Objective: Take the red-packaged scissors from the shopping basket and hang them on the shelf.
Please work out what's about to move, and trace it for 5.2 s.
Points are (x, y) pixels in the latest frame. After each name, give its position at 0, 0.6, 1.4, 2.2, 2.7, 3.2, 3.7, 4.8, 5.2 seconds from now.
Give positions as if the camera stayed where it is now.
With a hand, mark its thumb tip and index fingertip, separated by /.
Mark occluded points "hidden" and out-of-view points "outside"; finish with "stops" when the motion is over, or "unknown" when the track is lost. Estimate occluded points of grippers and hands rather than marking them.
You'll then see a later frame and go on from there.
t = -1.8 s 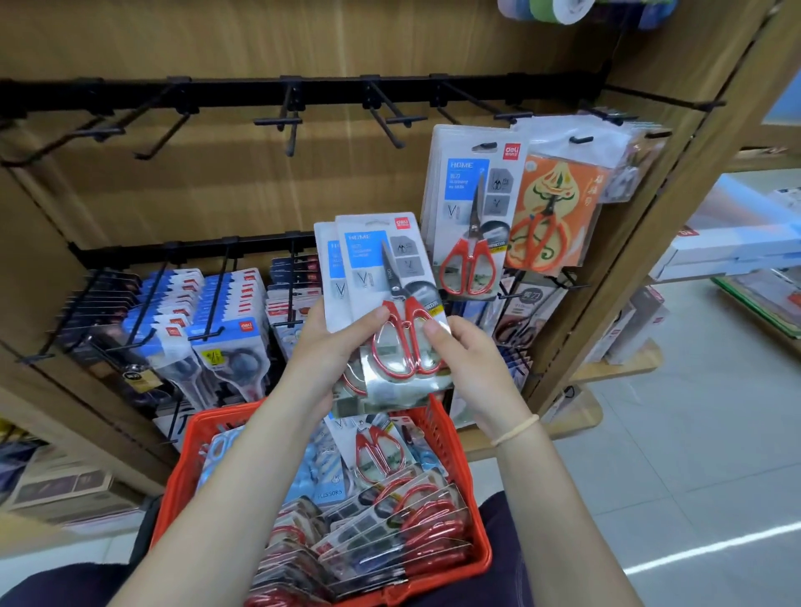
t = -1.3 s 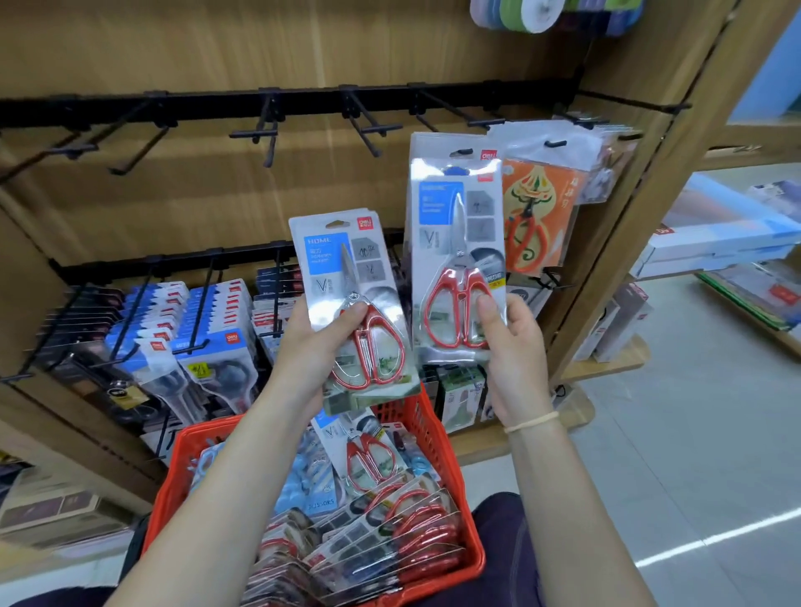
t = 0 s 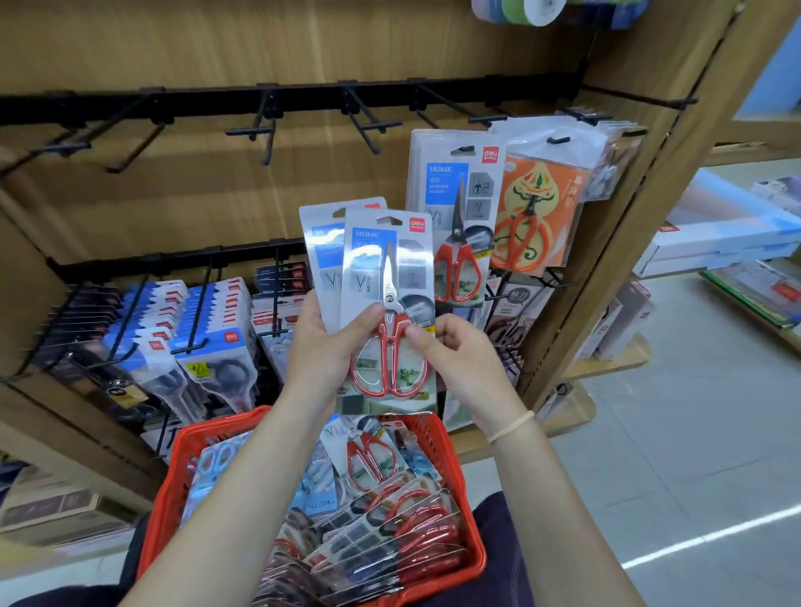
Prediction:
red-handled scissors pack: (389, 310) (462, 249) (450, 220) hidden hidden hidden hidden hidden hidden
red-handled scissors pack: (329, 275) (372, 292) (359, 292) (464, 235) (458, 223) (443, 203) stops
red-handled scissors pack: (363, 453) (363, 453) (363, 453) (363, 453) (363, 453) (363, 453) (360, 432) (305, 442) (299, 457)
left hand: (384, 306)/(356, 282) (373, 291)/(357, 268) (360, 289)/(348, 270) (453, 256)/(448, 237) (449, 254)/(435, 192) (433, 232)/(420, 174) (350, 388)/(346, 406) (318, 463)/(300, 436) (308, 484)/(291, 456)
right hand: (403, 318)/(422, 348) (478, 280)/(488, 273) (462, 251)/(470, 260) (476, 263)/(476, 263) (474, 262)/(495, 210) (457, 237)/(472, 189) (386, 379)/(400, 389) (365, 524)/(373, 506) (388, 543)/(396, 515)

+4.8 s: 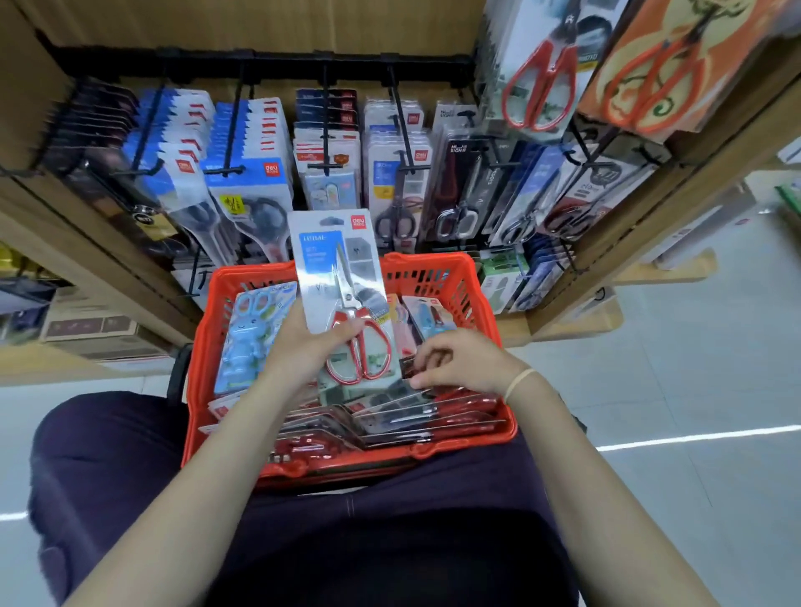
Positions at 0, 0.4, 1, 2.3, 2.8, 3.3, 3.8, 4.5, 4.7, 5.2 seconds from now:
red-handled scissors pack: (347, 300) (337, 322) (322, 310) (431, 186) (386, 136) (372, 109) (385, 117) (418, 124) (452, 99) outside
red-handled scissors pack: hidden hidden (466, 310) (577, 164) (571, 1) outside outside outside outside hidden
red-handled scissors pack: hidden hidden hidden (371, 139) (297, 74) (291, 54) (302, 56) (347, 77) (358, 115) (382, 122)
left hand: (371, 319)/(348, 291) (357, 338)/(340, 309) (341, 321)/(319, 287) (456, 221)/(427, 171) (401, 154)/(362, 111) (393, 133)/(356, 84) (405, 141)/(369, 94) (413, 119)/(389, 98) (397, 116)/(380, 94) (383, 110)/(364, 87)
right hand: (409, 384)/(416, 369) (427, 403)/(435, 381) (475, 294)/(469, 297) (549, 190)/(517, 226) (567, 40)/(539, 77) (534, 53)/(538, 116) (500, 64)/(509, 109) (432, 173)/(452, 184) (475, 135)/(478, 136) (544, 60)/(534, 98)

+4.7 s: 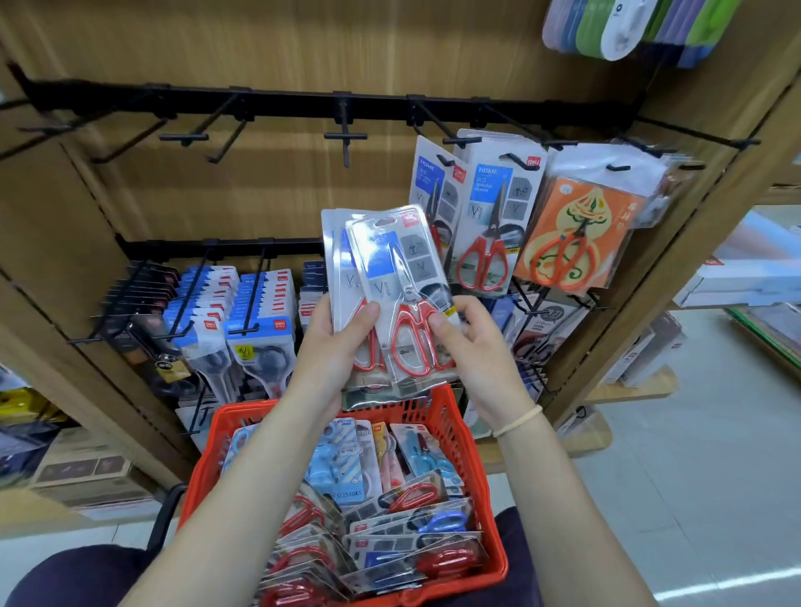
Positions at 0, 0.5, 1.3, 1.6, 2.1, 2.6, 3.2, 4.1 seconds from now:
red-handled scissors pack: (407, 300) (454, 241) (436, 210) (436, 210) hidden hidden hidden hidden
red-handled scissors pack: (348, 294) (365, 298) (366, 310) (397, 304) (452, 243) (430, 231) stops
red-handled scissors pack: hidden hidden (314, 280) (334, 293) (357, 313) (358, 307) (495, 256) (511, 232)
left hand: (374, 301)/(363, 285) (364, 298)/(352, 282) (360, 311)/(351, 291) (365, 309)/(351, 287) (355, 315)/(343, 290) (356, 316)/(346, 290) (452, 302)/(456, 295) (484, 280)/(476, 227)
right hand: (429, 311)/(431, 311) (469, 265)/(468, 285) (423, 314)/(427, 330) (409, 320)/(418, 331) (466, 262)/(466, 274) (443, 306)/(462, 305) (502, 298)/(493, 298) (524, 266)/(537, 230)

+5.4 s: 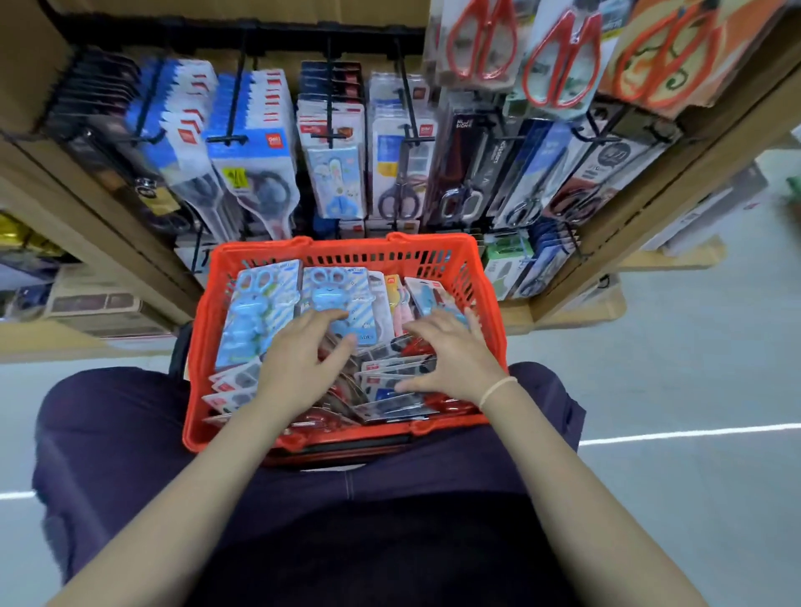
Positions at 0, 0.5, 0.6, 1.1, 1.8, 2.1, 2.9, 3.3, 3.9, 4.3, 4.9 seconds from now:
red-handled scissors pack: hidden hidden hidden hidden (380, 258) (371, 278) (383, 228) (455, 164) outside outside outside
blue-handled scissors pack: hidden hidden hidden hidden hidden hidden (350, 293) (342, 200) (408, 118) (397, 112) (409, 107)
red-handled scissors pack: hidden hidden hidden hidden hidden hidden (309, 154) (310, 62) outside outside outside
left hand: (351, 334)/(343, 316) (344, 337)/(340, 317) (343, 337)/(340, 319) (329, 342)/(328, 347) (382, 288)/(371, 252) (384, 269)/(376, 251) (356, 250)/(345, 228) (341, 173)/(330, 154) (402, 83)/(383, 58) (392, 76)/(370, 54) (405, 69)/(395, 53)
right hand: (394, 383)/(402, 320) (390, 380)/(396, 339) (388, 380)/(400, 353) (394, 353)/(401, 327) (417, 218)/(423, 227) (400, 218)/(403, 216) (418, 246)/(417, 284) (476, 197)/(462, 211) (592, 32)/(556, 73) outside/(526, 70) (437, 142)/(454, 179)

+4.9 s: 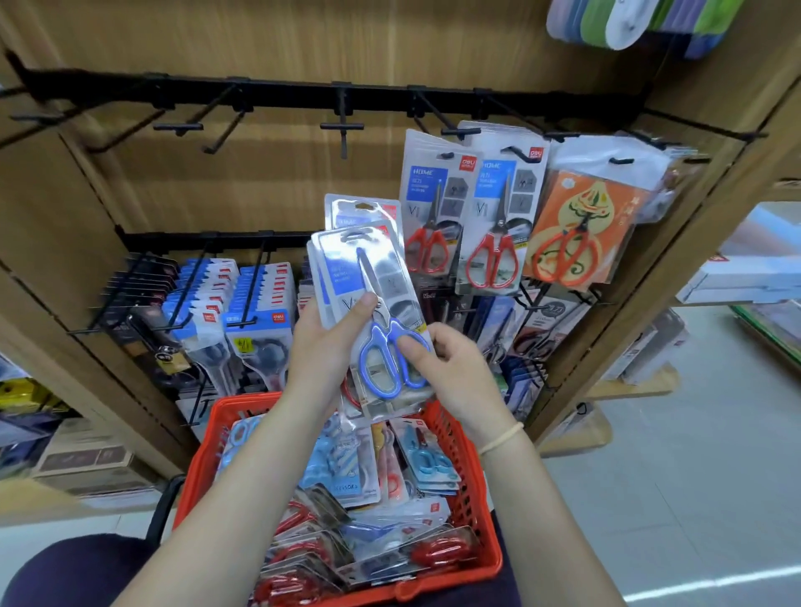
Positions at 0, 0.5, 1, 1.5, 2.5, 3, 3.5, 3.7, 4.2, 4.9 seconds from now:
blue-handled scissors pack: (376, 319) (442, 249) (442, 235) (435, 211) hidden hidden hidden hidden hidden hidden
red-handled scissors pack: (347, 375) (352, 333) (353, 328) (374, 322) (451, 235) (435, 209) hidden hidden hidden hidden
red-handled scissors pack: (364, 217) (356, 228) (358, 222) (363, 213) (356, 280) (378, 275) (438, 235) (440, 238) (438, 232) (440, 208)
left hand: (373, 293)/(367, 280) (345, 293)/(345, 280) (345, 290)/(348, 276) (369, 286)/(363, 270) (350, 300)/(346, 277) (375, 296)/(370, 276) (433, 258)/(432, 245) (432, 260)/(435, 250) (422, 261)/(409, 202) (366, 345)/(367, 329)
right hand: (398, 337)/(413, 361) (464, 278)/(475, 313) (462, 252)/(466, 291) (403, 330)/(420, 350) (471, 248)/(483, 283) (441, 302)/(449, 305) (455, 268)/(457, 288) (457, 271)/(460, 284) (458, 266)/(483, 212) (392, 348)/(393, 337)

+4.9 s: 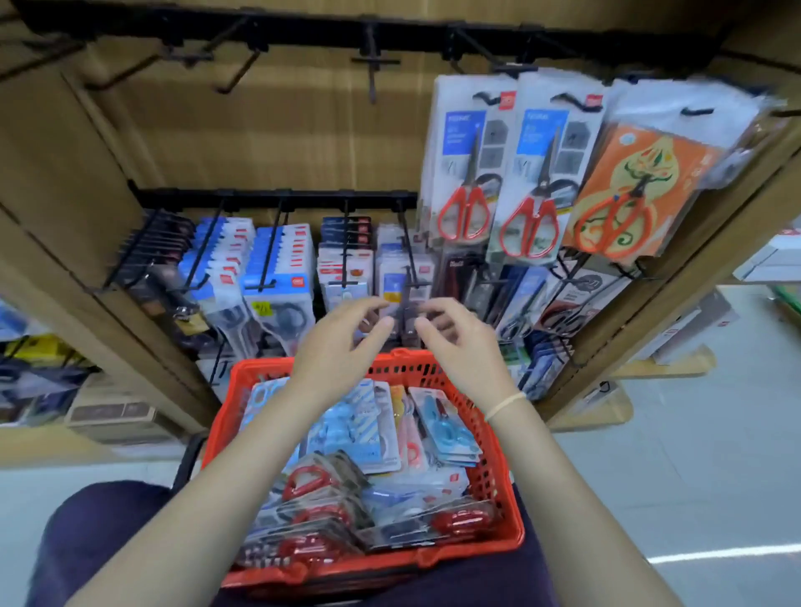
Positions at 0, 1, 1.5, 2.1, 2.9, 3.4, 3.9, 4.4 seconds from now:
red-handled scissors pack: hidden (254, 499) (286, 411) (289, 404) (489, 225) (490, 189) (478, 184) (486, 145)
red-handled scissors pack: hidden hidden (355, 362) (362, 375) (402, 246) (376, 243) (396, 241) (436, 240)
red-handled scissors pack: hidden hidden hidden hidden hidden (315, 205) (336, 209) (382, 215)
left hand: (391, 317)/(390, 299) (275, 523)/(260, 470) (288, 429)/(238, 420) (330, 394)/(329, 375) (426, 270)/(413, 243) (388, 256)/(365, 227) (403, 249)/(381, 224) (441, 249)/(421, 230)
right hand: (418, 321)/(418, 310) (320, 478)/(343, 478) (383, 401)/(386, 407) (332, 415)/(350, 379) (479, 243)/(490, 235) (505, 204)/(525, 192) (485, 218)/(495, 237) (454, 275)/(459, 282)

